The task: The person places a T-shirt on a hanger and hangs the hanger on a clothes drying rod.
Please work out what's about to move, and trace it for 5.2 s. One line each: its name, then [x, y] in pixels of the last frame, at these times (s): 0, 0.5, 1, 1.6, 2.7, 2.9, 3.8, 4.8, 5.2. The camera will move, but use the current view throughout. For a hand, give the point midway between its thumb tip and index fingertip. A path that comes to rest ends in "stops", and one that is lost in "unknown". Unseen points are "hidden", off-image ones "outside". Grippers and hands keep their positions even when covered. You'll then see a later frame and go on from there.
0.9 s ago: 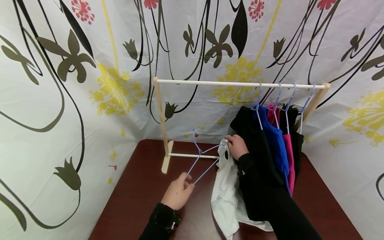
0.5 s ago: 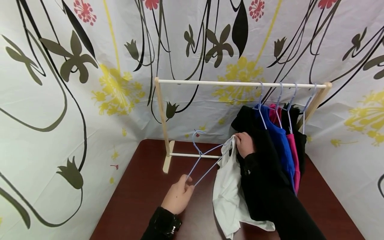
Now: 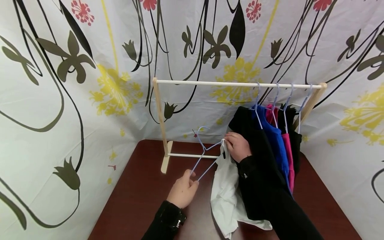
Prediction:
light blue wire hanger: [206, 154] [210, 151] [214, 152] [223, 151] [227, 149] [227, 149] [221, 155] [218, 154] [214, 153]
white T-shirt: [226, 192] [225, 191] [224, 192] [223, 193] [218, 193] [215, 191] [216, 193] stops
left hand: [199, 179] [202, 177] [208, 173] [202, 168] [192, 184] [189, 184] [205, 175] [206, 173] [199, 174]
right hand: [227, 140] [219, 143] [214, 148] [222, 141] [230, 138] [230, 137] [222, 146] [218, 149] [227, 148]

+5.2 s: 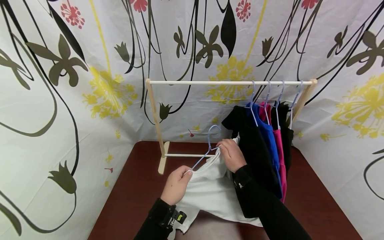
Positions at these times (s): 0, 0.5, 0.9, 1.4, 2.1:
light blue wire hanger: [209, 151] [208, 149] [209, 146] [216, 140] [215, 121]
left hand: [194, 173] [193, 174] [198, 173] [212, 173] [214, 148]
right hand: [221, 146] [228, 142] [231, 138] [219, 135] [217, 115]

